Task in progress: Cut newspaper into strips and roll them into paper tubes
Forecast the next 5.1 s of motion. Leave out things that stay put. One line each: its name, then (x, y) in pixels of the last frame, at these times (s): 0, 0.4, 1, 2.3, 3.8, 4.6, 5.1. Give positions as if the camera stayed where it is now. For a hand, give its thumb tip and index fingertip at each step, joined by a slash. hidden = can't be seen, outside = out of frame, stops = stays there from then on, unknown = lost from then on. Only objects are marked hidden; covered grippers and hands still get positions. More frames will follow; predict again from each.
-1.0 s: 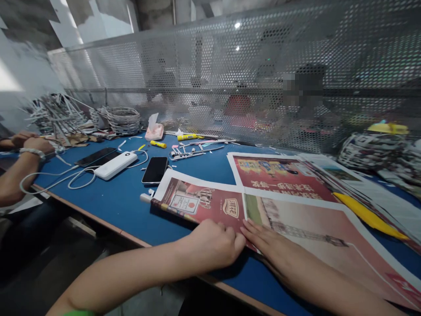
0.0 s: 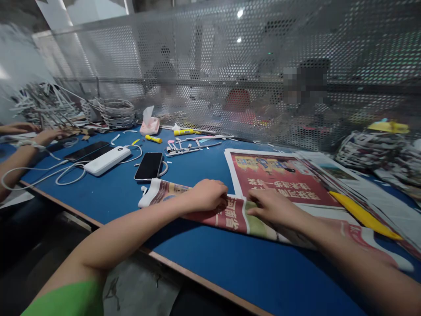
folded newspaper sheets: (245, 216) (246, 214) (245, 215) (244, 214) (254, 229) (223, 199) (214, 204)
left hand: (223, 201)/(222, 201) (219, 198)/(220, 196) (220, 196)/(222, 198) (221, 195)/(222, 194) (225, 206)/(226, 208) (218, 186)/(210, 185) (217, 187)/(209, 187)
right hand: (248, 209)/(252, 208) (246, 202)/(249, 202) (250, 200)/(253, 205) (249, 200)/(251, 202) (250, 208)/(253, 218) (268, 196)/(280, 205) (307, 193)/(315, 200)

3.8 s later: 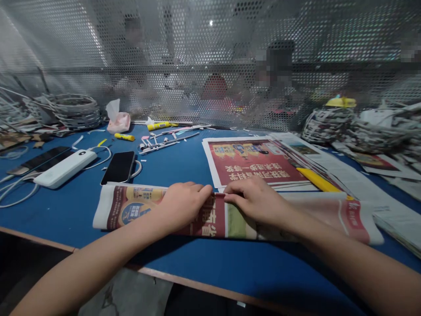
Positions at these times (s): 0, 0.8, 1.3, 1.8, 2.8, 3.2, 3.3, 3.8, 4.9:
folded newspaper sheets: (230, 216) (199, 191) (191, 198) (189, 197) (200, 201) (201, 199) (201, 200) (224, 203) (206, 178)
left hand: (201, 198)/(202, 199) (192, 178)/(184, 178) (191, 180)/(184, 181) (189, 176)/(182, 181) (203, 183)/(197, 185) (203, 183)/(197, 186) (203, 183)/(197, 185) (227, 182)/(218, 178) (200, 177)/(196, 176)
right hand: (225, 196)/(228, 205) (241, 181)/(252, 188) (275, 172)/(283, 177) (272, 163)/(273, 171) (220, 242)/(213, 205) (273, 208)/(264, 184) (277, 203)/(271, 182) (243, 173)/(242, 180) (217, 181)/(211, 170)

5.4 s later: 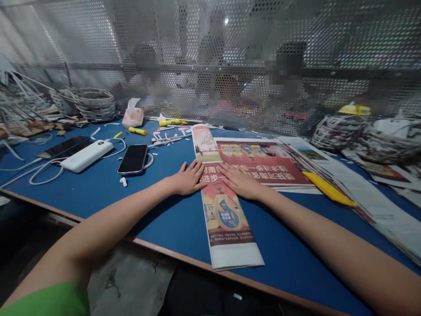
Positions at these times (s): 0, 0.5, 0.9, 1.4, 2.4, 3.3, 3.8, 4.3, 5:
folded newspaper sheets: (212, 174) (213, 175) (214, 176) (214, 176) (215, 178) (218, 179) (216, 176) (230, 186) (199, 189)
left hand: (207, 183)/(205, 168) (214, 207)/(211, 174) (215, 203)/(212, 178) (234, 256)/(237, 213) (226, 151)/(221, 145) (214, 134)/(207, 130) (208, 137)/(203, 133) unknown
right hand: (222, 180)/(217, 169) (224, 196)/(218, 179) (242, 246)/(227, 210) (248, 259)/(239, 213) (251, 259)/(235, 224) (254, 241)/(234, 227) (262, 271)/(239, 229) outside/(240, 255) (282, 193)/(280, 178)

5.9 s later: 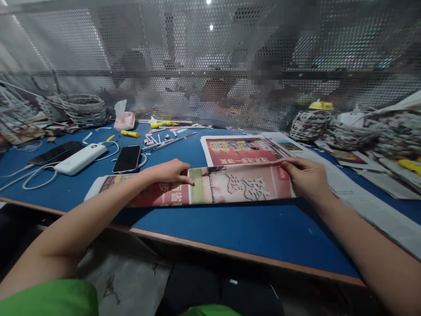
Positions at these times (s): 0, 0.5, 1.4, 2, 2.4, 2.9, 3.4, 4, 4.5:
folded newspaper sheets: (199, 186) (198, 192) (199, 191) (197, 192) (200, 195) (208, 196) (213, 166) (219, 169) (221, 168)
large yellow utility knife: (300, 172) (300, 172) (300, 172) (300, 172) (300, 172) (300, 172) (300, 172) (300, 172) (282, 175)
left hand: (196, 182)/(185, 178) (193, 218)/(194, 195) (188, 209)/(201, 189) (166, 196)/(167, 175) (167, 200)/(157, 180) (135, 166)/(125, 179) (117, 119)/(108, 112) (195, 184)/(208, 168) (217, 178)/(229, 181)
right hand: (279, 162)/(277, 162) (299, 187)/(290, 185) (228, 210)/(216, 187) (247, 198)/(244, 178) (255, 187)/(254, 179) (265, 181)/(283, 188) (276, 176)/(271, 181) (281, 174)/(280, 166) (282, 182)/(279, 166)

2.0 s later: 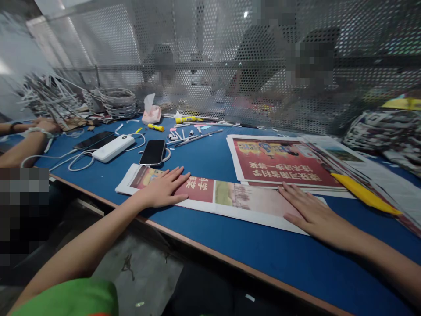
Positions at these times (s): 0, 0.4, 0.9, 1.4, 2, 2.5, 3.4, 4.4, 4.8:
folded newspaper sheets: (220, 197) (224, 201) (234, 205) (242, 171) (250, 175) (251, 174) (240, 175) (235, 174) (235, 174)
large yellow utility knife: (362, 193) (362, 193) (362, 193) (362, 193) (362, 193) (333, 193) (304, 206) (310, 209) (310, 209)
left hand: (188, 197)/(189, 175) (188, 202)/(179, 179) (159, 162)/(149, 174) (148, 113)/(140, 106) (220, 188)/(236, 173) (245, 186)/(259, 190) (241, 219)/(260, 193) (235, 215)/(256, 192) (234, 219)/(253, 192)
right hand: (282, 214)/(277, 189) (295, 203)/(291, 192) (312, 200)/(336, 211) (331, 196)/(317, 199) (333, 192)/(331, 182) (332, 202)/(329, 180) (303, 210)/(295, 189) (257, 230)/(235, 217) (257, 233)/(232, 218)

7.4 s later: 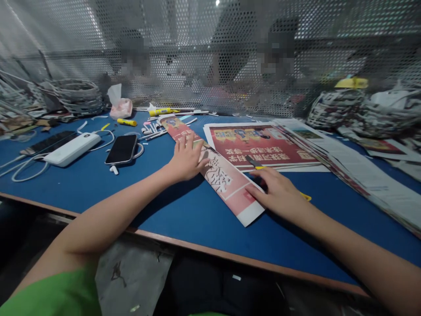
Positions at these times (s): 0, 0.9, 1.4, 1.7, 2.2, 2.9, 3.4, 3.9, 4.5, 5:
folded newspaper sheets: (207, 162) (202, 160) (205, 155) (204, 156) (203, 155) (199, 152) (195, 155) (190, 154) stops
large yellow utility knife: (282, 182) (282, 182) (282, 182) (282, 182) (282, 182) (282, 182) (282, 182) (271, 176) (269, 177) (267, 179)
left hand: (210, 160)/(205, 143) (222, 175)/(211, 154) (211, 160)/(203, 143) (204, 146)/(196, 136) (188, 134)/(185, 127) (187, 135)/(188, 137) (184, 136)/(184, 139) (174, 137)/(171, 130) (198, 173)/(204, 155) (203, 213)/(227, 182)
right hand: (248, 184)/(248, 174) (224, 194)/(222, 174) (225, 214)/(216, 186) (226, 216)/(211, 191) (251, 201)/(224, 190) (238, 187)/(234, 185) (241, 209)/(218, 207) (245, 185)/(246, 167) unknown

